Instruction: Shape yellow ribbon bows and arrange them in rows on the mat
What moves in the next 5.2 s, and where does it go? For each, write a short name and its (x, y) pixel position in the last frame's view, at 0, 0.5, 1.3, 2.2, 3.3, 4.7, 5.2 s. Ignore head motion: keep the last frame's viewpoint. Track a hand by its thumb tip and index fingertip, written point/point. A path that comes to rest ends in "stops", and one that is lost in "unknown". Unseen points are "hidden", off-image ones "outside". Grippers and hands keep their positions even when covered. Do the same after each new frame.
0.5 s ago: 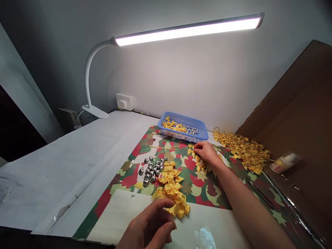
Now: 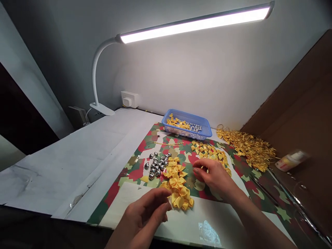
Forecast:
yellow ribbon bow: hidden (190, 170) (187, 216) (187, 213) (191, 215) (195, 153) (196, 155)
left hand: (171, 202)/(172, 193) (177, 201)/(176, 195) (187, 208)/(187, 201) (185, 219)/(186, 201) (182, 199)/(181, 194) unknown
right hand: (195, 168)/(192, 171) (193, 176)/(196, 184) (187, 209)/(187, 218) (190, 212)/(189, 223) (190, 208)/(189, 221) (199, 159)/(196, 161) (186, 179)/(181, 176)

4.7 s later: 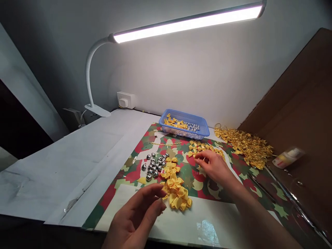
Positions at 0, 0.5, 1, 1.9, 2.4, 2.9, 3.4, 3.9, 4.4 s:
yellow ribbon bow: hidden hidden (186, 182) (187, 184) (185, 210) (184, 216) (189, 227) (192, 222) (188, 222)
right hand: (196, 159)/(194, 161) (184, 180)/(179, 177) (194, 178)/(187, 178) (198, 183)/(194, 187) (192, 210)/(185, 201) (188, 208)/(187, 225) (190, 206)/(193, 225) (196, 203)/(195, 221) (184, 205)/(189, 224)

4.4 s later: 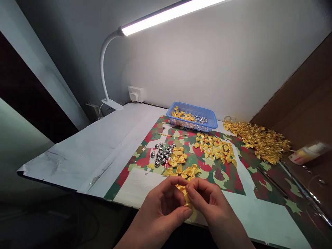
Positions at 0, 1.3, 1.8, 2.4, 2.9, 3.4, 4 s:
yellow ribbon bow: (187, 197) (203, 152) (199, 153) stops
yellow ribbon bow: hidden (192, 169) (192, 169) (192, 169) (193, 166) (185, 181) (194, 192)
left hand: (193, 205)/(191, 186) (184, 189)/(185, 191) unknown
right hand: (186, 186)/(190, 202) (204, 151)/(205, 158) (205, 150)/(202, 151) (204, 155)/(196, 154) (199, 159)/(199, 166) (191, 173)/(193, 183) (199, 179)/(190, 183)

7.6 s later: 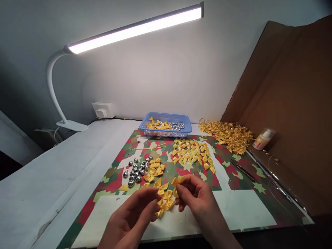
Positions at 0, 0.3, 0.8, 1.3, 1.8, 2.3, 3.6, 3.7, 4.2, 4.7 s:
yellow ribbon bow: (178, 183) (178, 198) (172, 218) (171, 213) (171, 213) (168, 214) (172, 218) stops
left hand: (161, 200)/(159, 192) (181, 208)/(179, 210) (175, 216)/(173, 225) (172, 212)/(171, 207) (172, 214)/(167, 200) (171, 222)/(171, 203) (170, 209)/(170, 204) (167, 207)/(169, 197) (172, 218)/(175, 207) (171, 211)/(169, 197)
right hand: (178, 182)/(174, 186) (176, 199)/(174, 209) (177, 201)/(174, 201) (175, 208)/(174, 213) (177, 207)/(179, 201) (173, 210)/(173, 222) (179, 203)/(178, 222) (177, 203)/(178, 222) (175, 211)/(172, 207) (178, 206)/(175, 211)

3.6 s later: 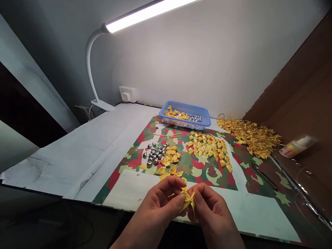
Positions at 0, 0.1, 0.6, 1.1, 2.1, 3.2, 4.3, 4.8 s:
yellow ribbon bow: (188, 200) (188, 201) (187, 201) (187, 199) (187, 200) (190, 194) (215, 166) (212, 160)
left hand: (187, 192)/(186, 187) (184, 189)/(185, 181) (190, 200)/(192, 191) (188, 194)/(185, 181) (190, 201)/(189, 189) (191, 193)/(187, 181) (188, 192)/(185, 176) unknown
right hand: (197, 189)/(192, 205) (195, 188)/(192, 205) (192, 195)/(187, 191) (194, 191)/(189, 194) (187, 192)/(189, 204) (197, 182)/(193, 188) (218, 162)/(218, 173) (220, 162)/(213, 161)

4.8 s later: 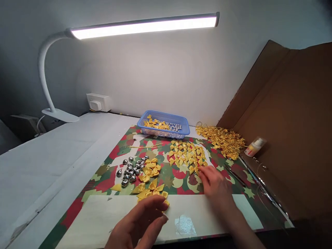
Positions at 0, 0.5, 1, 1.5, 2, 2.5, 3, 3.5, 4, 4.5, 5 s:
yellow ribbon bow: hidden (165, 205) (165, 208) (169, 223) (166, 224) (168, 227) (167, 230) (161, 219) (160, 222) (165, 225) (163, 229)
right hand: (201, 172)/(195, 171) (188, 185)/(183, 179) (171, 196)/(170, 204) (173, 205)/(166, 212) (172, 214)/(174, 228) (174, 210)/(172, 223) (171, 215)/(174, 233) (168, 219)/(165, 229) (163, 215)/(168, 227) (167, 217)/(170, 230) (166, 218)/(171, 236)

